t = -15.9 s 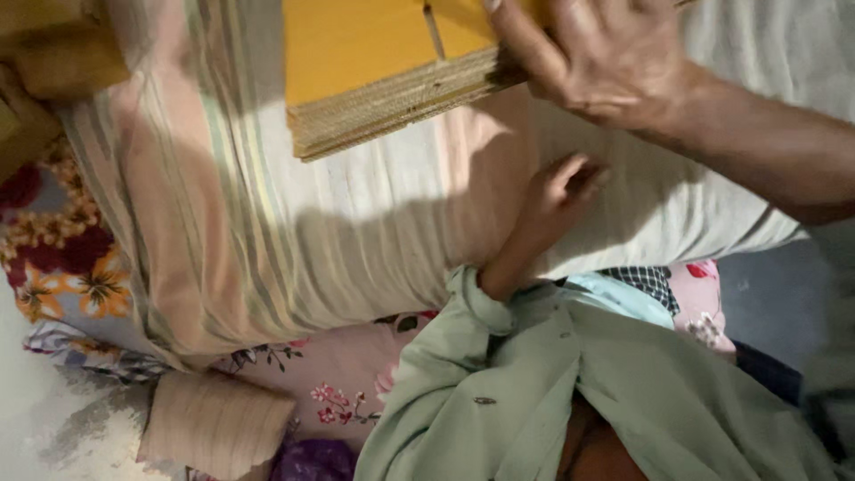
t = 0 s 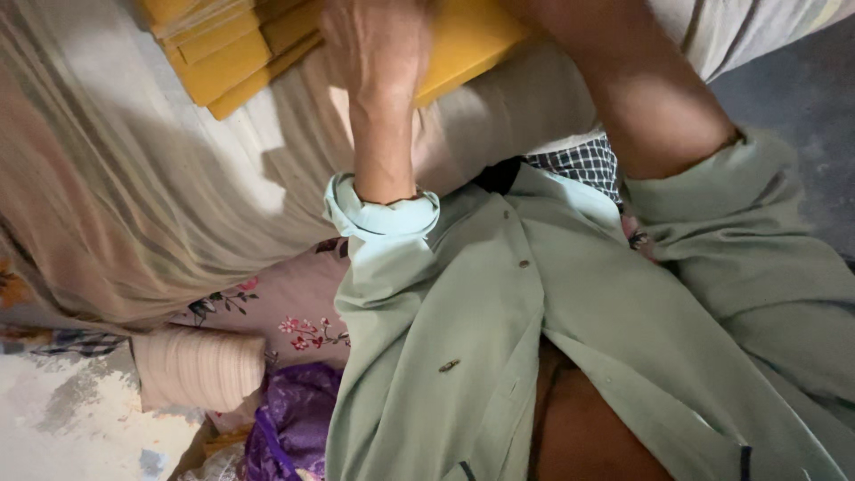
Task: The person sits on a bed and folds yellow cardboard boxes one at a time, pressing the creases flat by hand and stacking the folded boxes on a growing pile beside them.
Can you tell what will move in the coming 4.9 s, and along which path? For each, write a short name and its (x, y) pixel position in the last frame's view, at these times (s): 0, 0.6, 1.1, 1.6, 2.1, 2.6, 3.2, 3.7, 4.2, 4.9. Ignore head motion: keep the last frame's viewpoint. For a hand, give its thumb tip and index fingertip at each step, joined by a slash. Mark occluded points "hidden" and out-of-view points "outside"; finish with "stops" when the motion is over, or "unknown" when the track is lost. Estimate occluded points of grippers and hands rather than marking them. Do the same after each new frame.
folded yellow cardboard box: (461, 37) (463, 15) outside outside outside outside outside outside outside outside

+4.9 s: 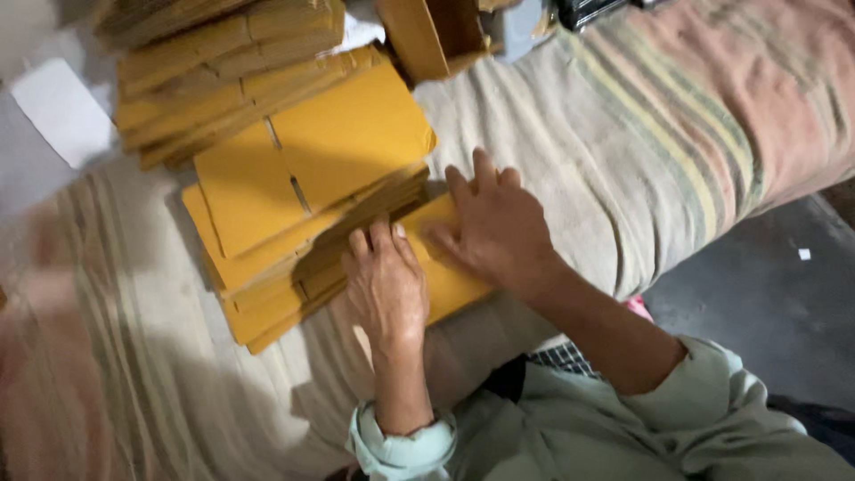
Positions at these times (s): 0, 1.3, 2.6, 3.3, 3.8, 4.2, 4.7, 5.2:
right hand: (435, 220)/(456, 167) (432, 218)/(448, 167) (426, 227)/(455, 174) (445, 206)/(458, 161) (435, 215)/(447, 186) (446, 205)/(461, 183) (440, 202)/(457, 186) (426, 219)/(446, 194)

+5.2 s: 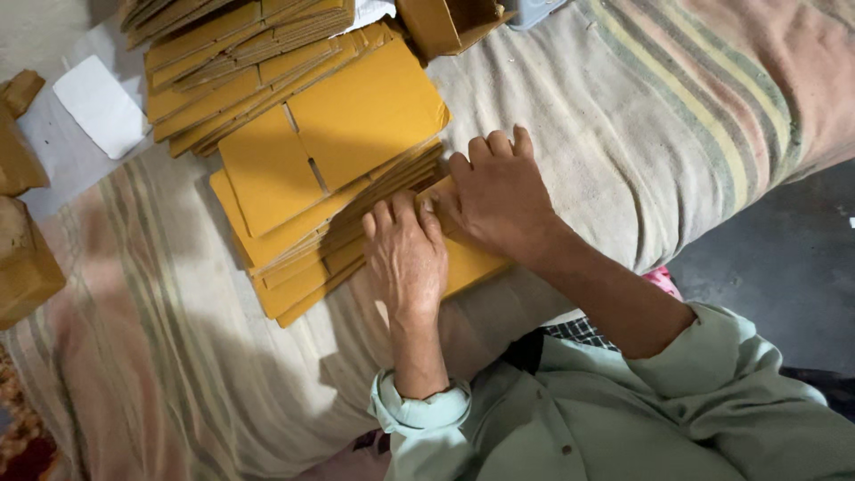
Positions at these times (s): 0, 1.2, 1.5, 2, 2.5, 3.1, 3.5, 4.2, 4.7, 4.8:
folded yellow cardboard box: (457, 238) (464, 223) (462, 221) (467, 220) (464, 224) (460, 220) (461, 218) (462, 220) (462, 218) (467, 216)
left hand: (426, 202)/(411, 198) (433, 201)/(393, 192) (422, 186)/(397, 188) (430, 198)/(404, 203) (426, 199)/(401, 197) (416, 197)/(402, 194) (421, 201)/(401, 192) (418, 195)/(401, 185) (423, 197)/(398, 177) (430, 200)/(399, 187)
right hand: (443, 196)/(463, 170) (452, 180)/(483, 152) (446, 178)/(473, 135) (450, 194)/(477, 142) (454, 190)/(476, 146) (459, 173)/(474, 140) (460, 176)/(473, 149) (472, 169)/(477, 140) (454, 178)/(471, 127) (454, 187)/(477, 134)

